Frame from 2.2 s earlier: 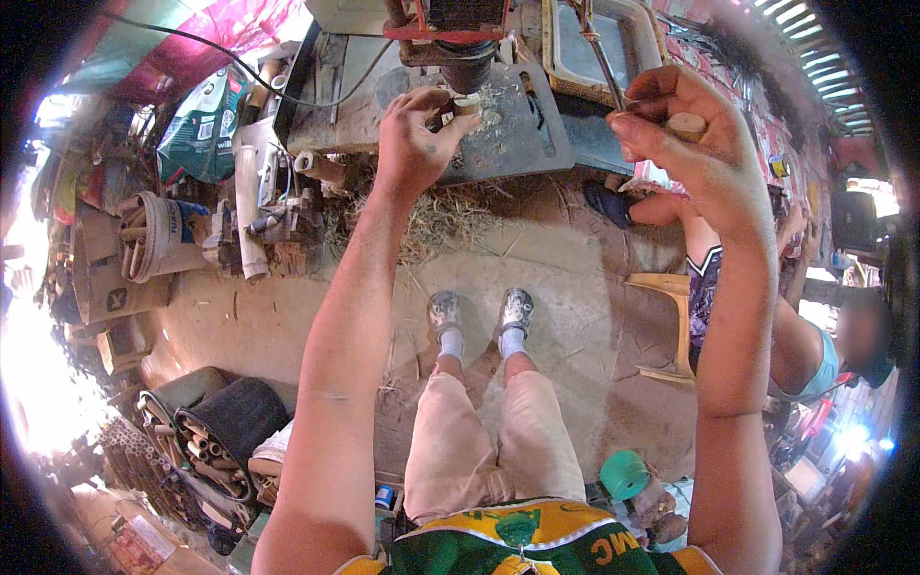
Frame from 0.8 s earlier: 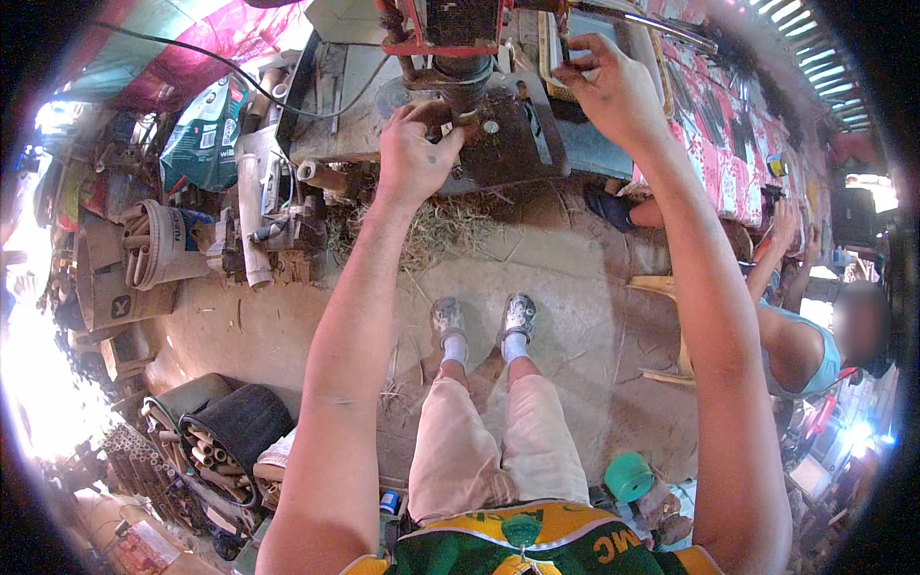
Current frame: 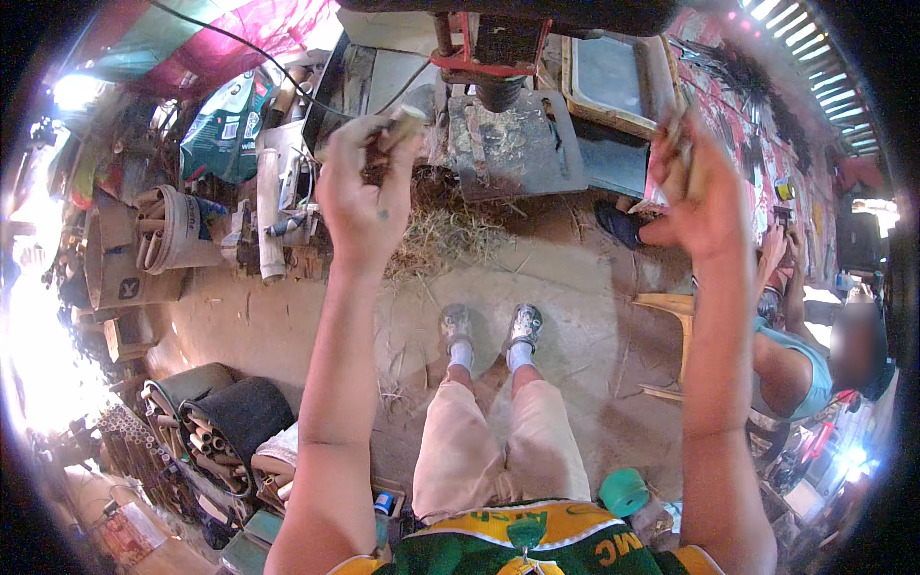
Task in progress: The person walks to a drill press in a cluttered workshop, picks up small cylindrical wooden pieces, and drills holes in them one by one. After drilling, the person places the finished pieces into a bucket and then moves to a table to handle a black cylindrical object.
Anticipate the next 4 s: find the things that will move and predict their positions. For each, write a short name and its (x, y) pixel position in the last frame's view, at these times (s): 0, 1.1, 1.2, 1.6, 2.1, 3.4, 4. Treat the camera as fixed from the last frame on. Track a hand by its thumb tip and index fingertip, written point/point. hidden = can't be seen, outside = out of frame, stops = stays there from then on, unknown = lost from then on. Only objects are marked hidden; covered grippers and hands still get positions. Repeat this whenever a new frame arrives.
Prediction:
small wooden cylinder: (401, 126) (467, 167) (475, 197) (547, 332) hidden hidden hidden
bunch of small wooden cylinders: (681, 165) (585, 382) (594, 350) (575, 338) (592, 67) (582, 93) (574, 305)
left hand: (411, 146)/(397, 126) (486, 185)/(464, 169) (509, 217)/(485, 200) (551, 309)/(544, 297) (556, 38)/outside (577, 43)/outside (364, 347)/(370, 350)
right hand: (689, 131)/(666, 126) (569, 367)/(565, 356) (568, 352)/(563, 333) (553, 347)/(549, 326) (577, 100)/(568, 78) (578, 121)/(576, 109) (565, 305)/(558, 285)

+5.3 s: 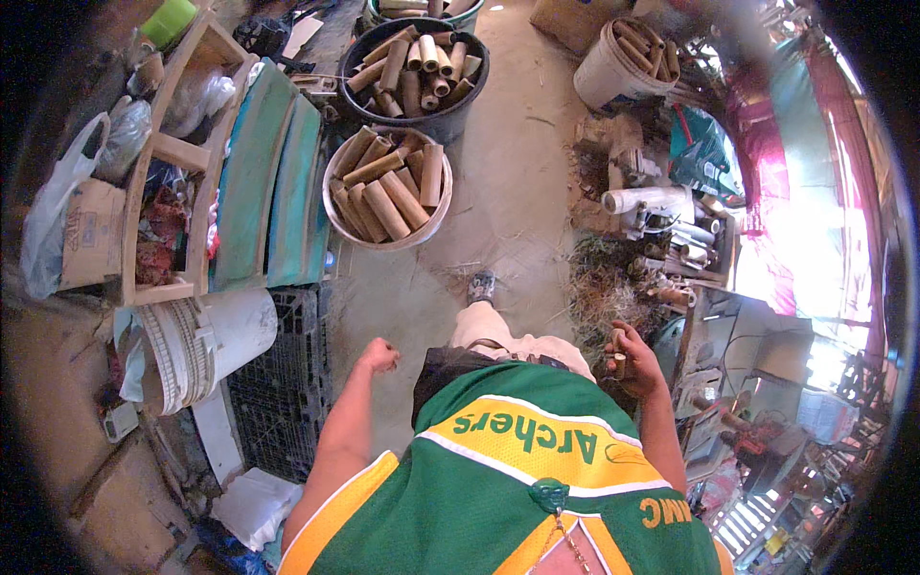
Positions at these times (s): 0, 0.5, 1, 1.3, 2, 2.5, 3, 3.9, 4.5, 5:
bunch of small wooden cylinders: (617, 359) hidden hidden hidden hidden hidden hidden (613, 129) (615, 181) (613, 244)
bamboo tube: hidden (441, 61) (441, 61) (441, 61) (444, 34) (455, 35) (448, 45) (442, 64) stops
left hand: (398, 354)/(395, 357) (423, 244)/(419, 256) (430, 154)/(432, 166) (434, 85)/(414, 95) (431, 50)/(430, 56) (414, 38)/(429, 47) (414, 48)/(425, 62) (455, 74)/(454, 88) (615, 90)/(619, 97) (617, 130)/(614, 140)
right hand: (622, 332)/(614, 324) (629, 332)/(628, 333) (652, 206)/(654, 221) (660, 195)/(664, 210) (630, 140)/(632, 154) (641, 146)/(646, 161) (640, 151)/(646, 169) (608, 131)/(610, 134) (608, 109)/(613, 107) (625, 223)/(617, 220)

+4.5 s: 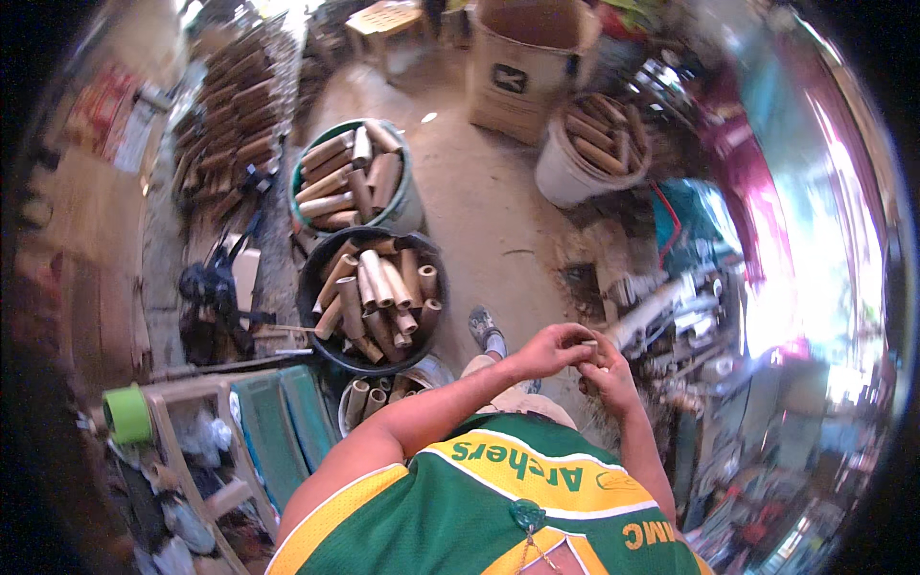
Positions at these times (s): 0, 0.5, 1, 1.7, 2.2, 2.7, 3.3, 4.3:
small wooden cylinder: hidden hidden hidden (548, 358) hidden hidden outside outside
bunch of small wooden cylinders: (601, 399) (601, 470) (579, 434) (555, 389) hidden hidden outside outside
left hand: (589, 347)/(594, 336) (594, 385)/(593, 385) (587, 361)/(585, 368) (523, 323)/(519, 330) (592, 409)/(614, 394) (583, 522)/(602, 517) outside outside
right hand: (583, 366)/(589, 335) (612, 447)/(605, 445) (582, 410)/(574, 409) (554, 356)/(540, 361) (594, 388)/(580, 385) (589, 487)/(593, 477) outside outside

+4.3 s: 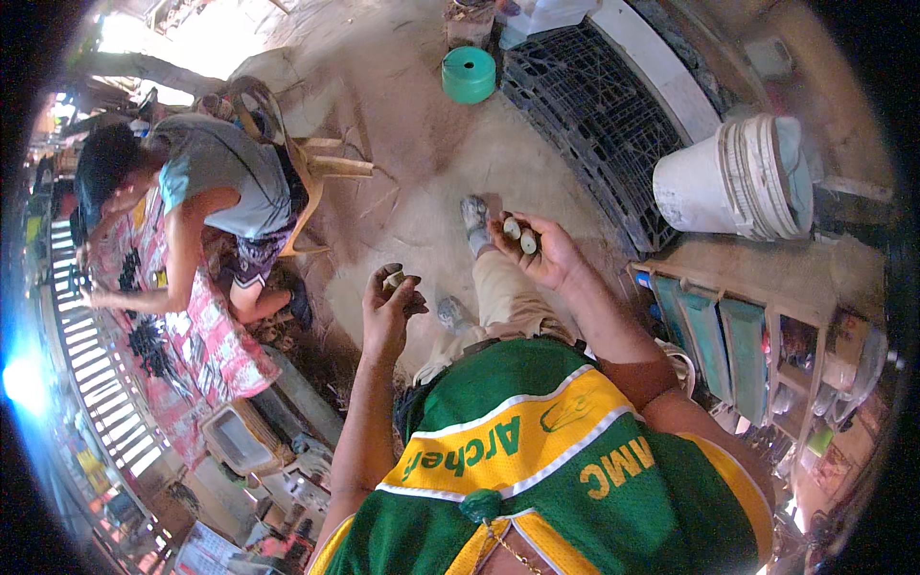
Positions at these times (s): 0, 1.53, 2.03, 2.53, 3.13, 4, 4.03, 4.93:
small wooden cylinder: (394, 280) outside hidden hidden hidden hidden hidden hidden
bunch of small wooden cylinders: (522, 236) outside hidden hidden hidden hidden hidden hidden
left hand: (396, 268)/(399, 268) outside outside outside (235, 43)/(232, 51) (259, 27)/(268, 21) (257, 26)/(266, 21) outside
right hand: (518, 212)/(502, 212) outside outside outside outside outside stops

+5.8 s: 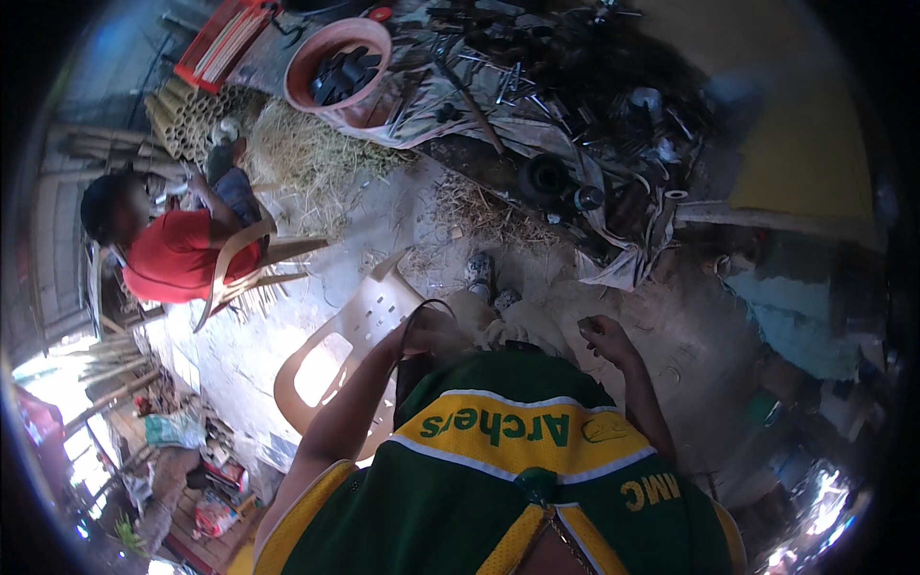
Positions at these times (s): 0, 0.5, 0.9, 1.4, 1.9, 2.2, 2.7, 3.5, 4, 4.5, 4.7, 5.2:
bunch of small wooden cylinders: hidden hidden hidden hidden hidden hidden (489, 235) (433, 154) hidden hidden hidden hidden
white plastic chair: (349, 345) (349, 345) (349, 345) (408, 292) (424, 325) (443, 286) (462, 272) hidden hidden hidden hidden hidden
left hand: (454, 341)/(458, 336) (382, 358)/(377, 354) (330, 314)/(345, 335) (409, 246)/(411, 247) (405, 322)/(407, 315) (418, 280)/(419, 275) (441, 269)/(442, 262) (421, 142)/(447, 149) (426, 87)/(432, 99) (450, 79)/(435, 77) (437, 93)/(434, 95) (395, 100)/(431, 87)
right hand: (582, 328)/(584, 324) (572, 376)/(570, 380) (551, 405)/(550, 409) (490, 375)/(496, 377) (521, 367)/(509, 377) (542, 314)/(532, 315) (493, 234)/(489, 236) (427, 169)/(441, 156) (465, 175)/(467, 169) (465, 191)/(466, 186) (466, 191)/(473, 182) (466, 180)/(485, 159)

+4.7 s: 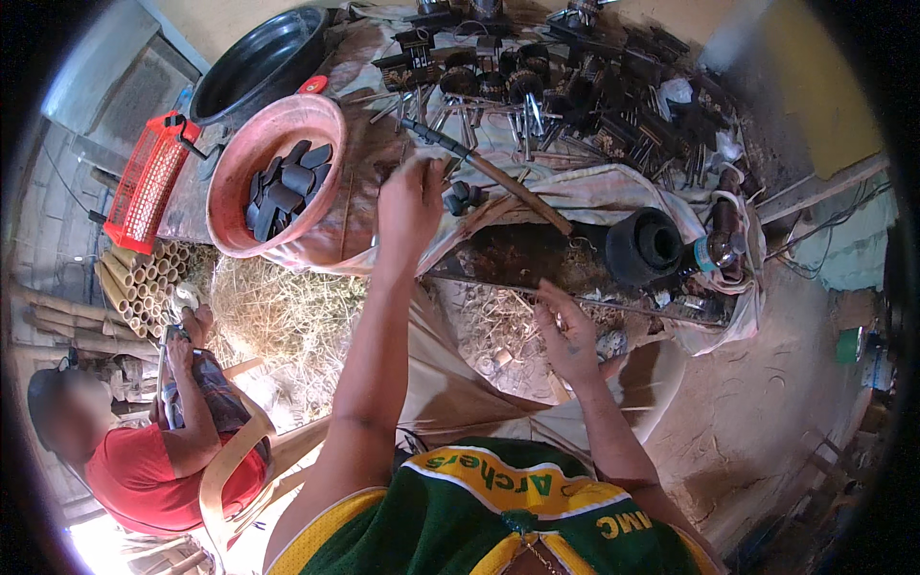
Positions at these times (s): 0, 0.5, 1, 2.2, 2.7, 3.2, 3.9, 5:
brown bottle with blue label: (714, 250) (714, 250) (714, 250) (714, 250) (709, 249) (731, 281) (684, 309) (688, 270)
dark bottle cap: (737, 244) (737, 244) (737, 244) (737, 244) (733, 240) (770, 271) (699, 298) (561, 254)
left hand: (440, 166)/(432, 174) (385, 185)/(440, 146) (533, 289)/(554, 276) (500, 227)/(489, 227) (727, 244)/(733, 221) (763, 287)/(759, 254) (689, 316)/(705, 290) (560, 263)/(548, 249)
right hand: (538, 310)/(539, 291) (553, 298)/(555, 249) (593, 272)/(516, 272) (641, 322)/(644, 312) (679, 253)/(704, 226) (703, 279)/(729, 252) (660, 320)/(685, 288) (678, 296)/(703, 254)

